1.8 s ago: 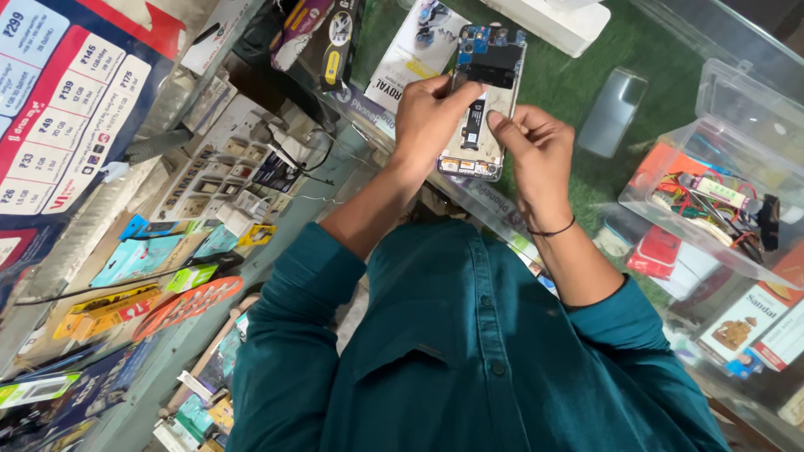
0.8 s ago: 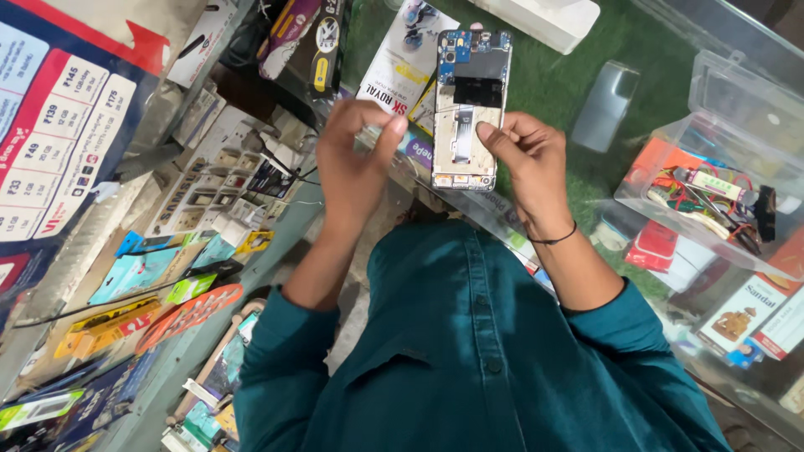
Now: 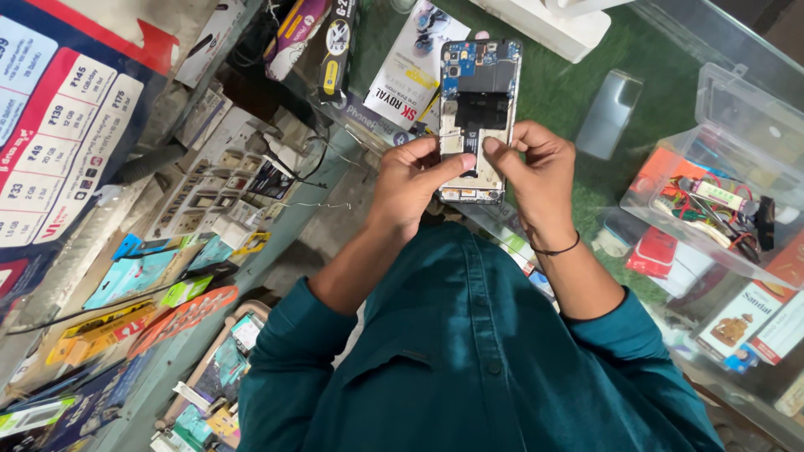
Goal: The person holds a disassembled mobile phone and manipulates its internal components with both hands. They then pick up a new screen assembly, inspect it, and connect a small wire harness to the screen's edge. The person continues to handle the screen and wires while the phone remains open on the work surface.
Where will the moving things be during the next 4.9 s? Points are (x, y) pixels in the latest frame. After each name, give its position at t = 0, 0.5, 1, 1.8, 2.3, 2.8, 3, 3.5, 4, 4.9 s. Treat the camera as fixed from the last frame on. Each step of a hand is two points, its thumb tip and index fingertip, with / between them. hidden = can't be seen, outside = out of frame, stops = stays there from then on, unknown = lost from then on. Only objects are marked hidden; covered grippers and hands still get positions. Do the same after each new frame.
disassembled phone with exposed blue motherboard: (477, 121) (449, 116) (456, 116) (479, 113) (446, 105) (430, 93) stops
small blue circuit board: (417, 129) (417, 129) (417, 129) hidden hidden (450, 161) (449, 159) (442, 153) (442, 151) (440, 146)
left hand: (467, 163)/(467, 147) (448, 159)/(451, 138) (451, 158)/(451, 144) (460, 157)/(456, 145) (440, 138)/(439, 128) (426, 122)/(427, 116) (426, 120)/(426, 116) (426, 116)/(422, 109) (429, 118)/(425, 110) (431, 122)/(428, 119)
right hand: (488, 143)/(490, 144) (582, 128)/(536, 113) (539, 146)/(546, 159) (420, 126)/(402, 93) (402, 124)/(388, 113) (466, 156)/(465, 149) (464, 157)/(464, 151) (460, 158)/(453, 145) (465, 148)/(459, 152) (467, 154)/(458, 150)

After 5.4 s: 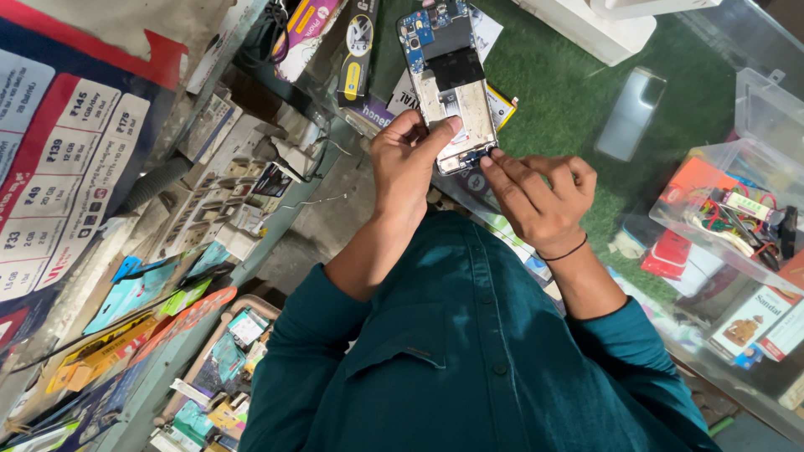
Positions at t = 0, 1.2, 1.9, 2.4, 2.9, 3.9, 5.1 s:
disassembled phone with exposed blue motherboard: (448, 88) (457, 92) (459, 95) (460, 98) (466, 96) (471, 102) (476, 100)
small blue circuit board: (471, 157) (467, 166) (465, 167) (463, 169) (468, 172) (476, 176) (486, 178)
left hand: (454, 124)/(448, 120) (457, 130)/(454, 120) (460, 130)/(457, 119) (457, 131)/(455, 118) (465, 134)/(463, 119) (468, 139)/(467, 120) (474, 139)/(472, 118)
right hand: (495, 170)/(486, 156) (493, 174)/(479, 162) (484, 180)/(482, 168) (492, 176)/(477, 167) (482, 185)/(486, 169) (476, 202)/(486, 166) (500, 190)/(486, 180)

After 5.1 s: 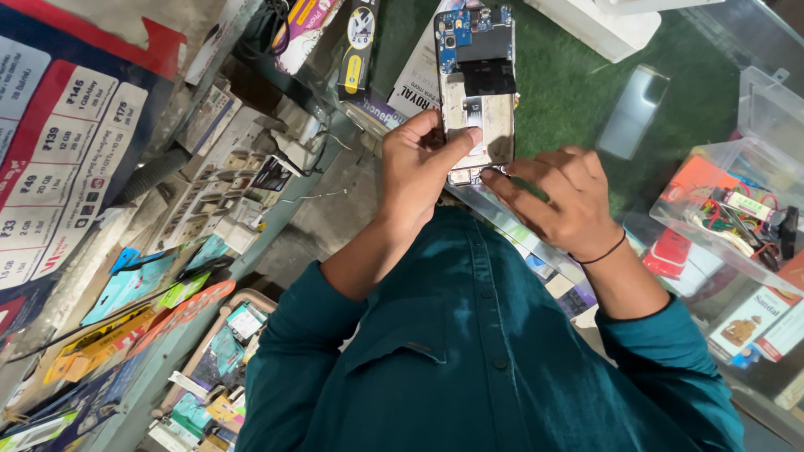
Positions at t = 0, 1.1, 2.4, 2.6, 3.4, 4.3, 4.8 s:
disassembled phone with exposed blue motherboard: (477, 95) (470, 84) (456, 76) (455, 73) (460, 75) (457, 78) (465, 82)
small blue circuit board: (486, 175) (489, 166) (482, 156) (480, 154) (480, 154) (487, 151) (493, 157)
left hand: (475, 135)/(473, 113) (478, 167)/(468, 104) (471, 151)/(458, 95) (470, 146)/(458, 94) (471, 147)/(460, 98) (472, 148)/(459, 95) (477, 153)/(466, 97)
right hand: (500, 186)/(487, 177) (509, 183)/(492, 168) (483, 169)/(495, 141) (479, 168)/(488, 144) (504, 163)/(483, 145) (506, 177)/(536, 142) (492, 190)/(535, 160)

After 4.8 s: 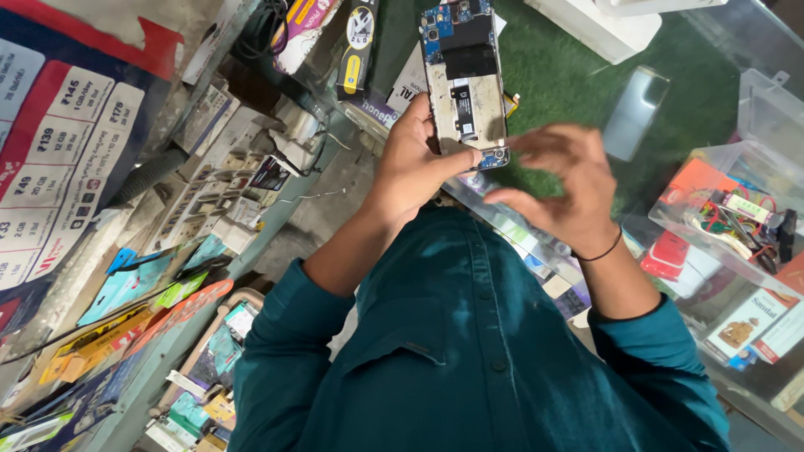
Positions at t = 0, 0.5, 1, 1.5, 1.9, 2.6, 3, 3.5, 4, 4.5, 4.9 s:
disassembled phone with exposed blue motherboard: (465, 83) (469, 83) (471, 85) (472, 85) (480, 93) (474, 100) stops
small blue circuit board: (492, 158) (493, 163) (490, 165) (492, 166) (507, 170) (498, 179) (493, 178) (495, 179) (505, 182) (498, 183) (504, 176)
left hand: (476, 154)/(466, 97) (480, 154)/(470, 99) (479, 157)/(473, 102) (481, 157)/(473, 103) (493, 164)/(482, 107) (492, 173)/(476, 105) (485, 169)/(471, 104) (489, 171)/(469, 102) (493, 177)/(476, 105) stops
right hand: (491, 191)/(535, 162) (492, 170)/(529, 152) (499, 172)/(512, 170) (499, 174)/(507, 162) (506, 181)/(538, 158) (521, 190)/(534, 191) (520, 192)/(523, 194) (520, 196)/(522, 203) (509, 188)/(564, 160) (507, 199)/(526, 192) (605, 152)/(609, 159)

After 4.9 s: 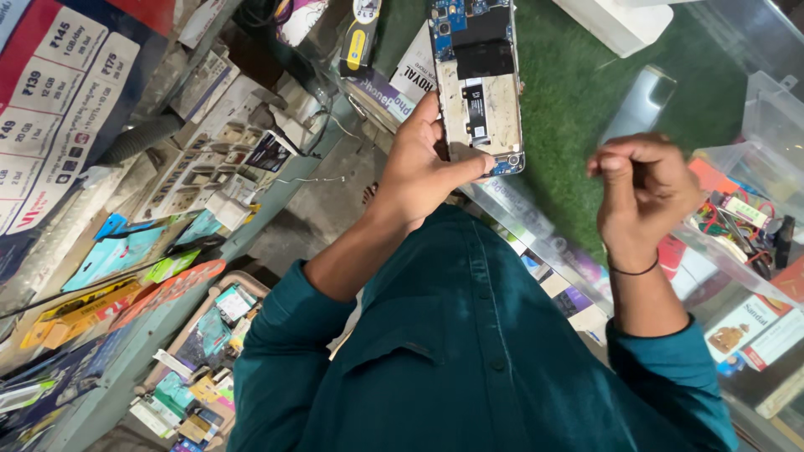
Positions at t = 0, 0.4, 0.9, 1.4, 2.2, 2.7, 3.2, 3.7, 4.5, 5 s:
disassembled phone with exposed blue motherboard: (477, 83) (480, 87) (482, 90) (487, 92) (481, 90) (477, 91) (464, 77) (475, 77) (549, 151) (556, 169)
small blue circuit board: (504, 166) (505, 170) (500, 175) (502, 175) (499, 174) (496, 174) (507, 150) (508, 158) (528, 197) (540, 221)
left hand: (490, 161)/(479, 93) (491, 167)/(480, 95) (493, 170)/(481, 92) (492, 172)/(483, 98) (489, 167)/(477, 87) (486, 165)/(476, 94) (494, 151)/(469, 96) (503, 166)/(465, 96) (536, 148)/(545, 87) (542, 146)/(550, 100)
right hand: (608, 147)/(611, 154) (575, 155)/(583, 161) (510, 177)/(520, 154) (516, 177)/(520, 159) (510, 193)/(522, 171) (518, 193)/(517, 189) (521, 156)/(530, 132) (506, 130)/(507, 121) (540, 141)/(574, 120) (549, 161)/(565, 142)

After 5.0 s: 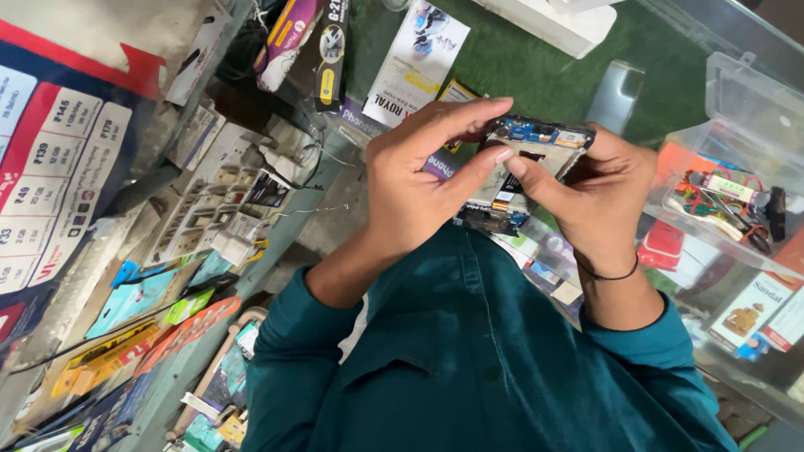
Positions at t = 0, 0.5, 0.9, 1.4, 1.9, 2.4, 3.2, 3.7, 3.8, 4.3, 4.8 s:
disassembled phone with exposed blue motherboard: (521, 168) (515, 171) (511, 171) (508, 172) (507, 168) (508, 166) (504, 167) (503, 168) (503, 168) (500, 168) (510, 182)
small blue circuit board: (514, 220) (507, 218) (501, 219) (497, 220) (497, 216) (496, 212) (495, 212) (495, 213) (495, 213) (499, 217) (504, 224)
left hand: (500, 148)/(497, 105) (498, 148)/(488, 112) (495, 146)/(487, 114) (493, 143)/(486, 111) (494, 143)/(487, 107) (495, 139)/(488, 103) (494, 138)/(486, 109) (493, 140)/(486, 107) (493, 139)/(487, 113) (489, 140)/(486, 105) (492, 160)/(496, 145)
right hand: (518, 162)/(530, 142) (510, 165)/(524, 152) (508, 167)/(547, 135) (508, 174)/(553, 139) (505, 171)/(549, 141) (505, 164)/(550, 138) (504, 167)/(544, 136) (500, 168)/(539, 137) (500, 168)/(539, 137) (499, 168)/(538, 136) (508, 183)/(551, 155)

